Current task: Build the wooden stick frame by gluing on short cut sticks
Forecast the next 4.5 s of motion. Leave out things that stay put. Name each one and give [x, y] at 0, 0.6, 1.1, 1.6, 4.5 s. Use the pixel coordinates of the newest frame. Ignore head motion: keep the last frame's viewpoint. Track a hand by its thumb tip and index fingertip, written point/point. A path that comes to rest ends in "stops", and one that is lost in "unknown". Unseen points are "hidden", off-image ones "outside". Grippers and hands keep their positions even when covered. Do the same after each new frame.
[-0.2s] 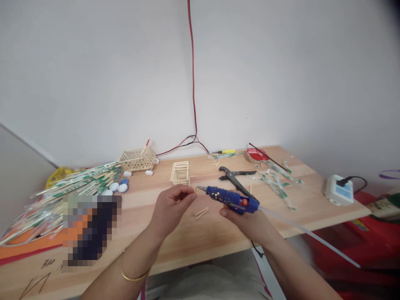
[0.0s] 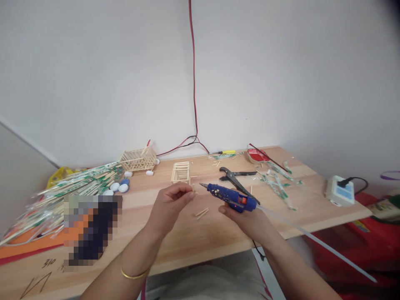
blue hot glue gun: [232, 197] [228, 208] [227, 208] [226, 203] hidden
short cut wooden stick: [194, 191] [188, 191] [188, 191] [177, 182] hidden
left hand: [196, 194]/[193, 194] [191, 188]/[188, 192] [190, 188]/[188, 190] [177, 183]/[176, 183] [167, 170]/[170, 174]
right hand: [220, 206]/[227, 208] [214, 221]/[219, 217] [213, 219]/[213, 211] [214, 213]/[214, 204] unknown

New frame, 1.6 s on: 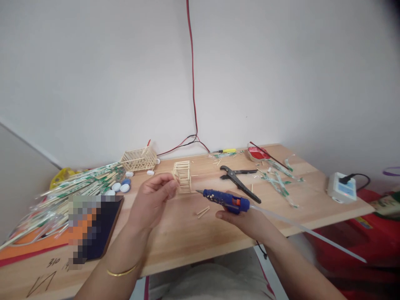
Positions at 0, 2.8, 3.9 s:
blue hot glue gun: [227, 201] hidden [231, 193]
left hand: [178, 182]/[176, 182] [168, 169]/[170, 173] [169, 164]/[173, 163]

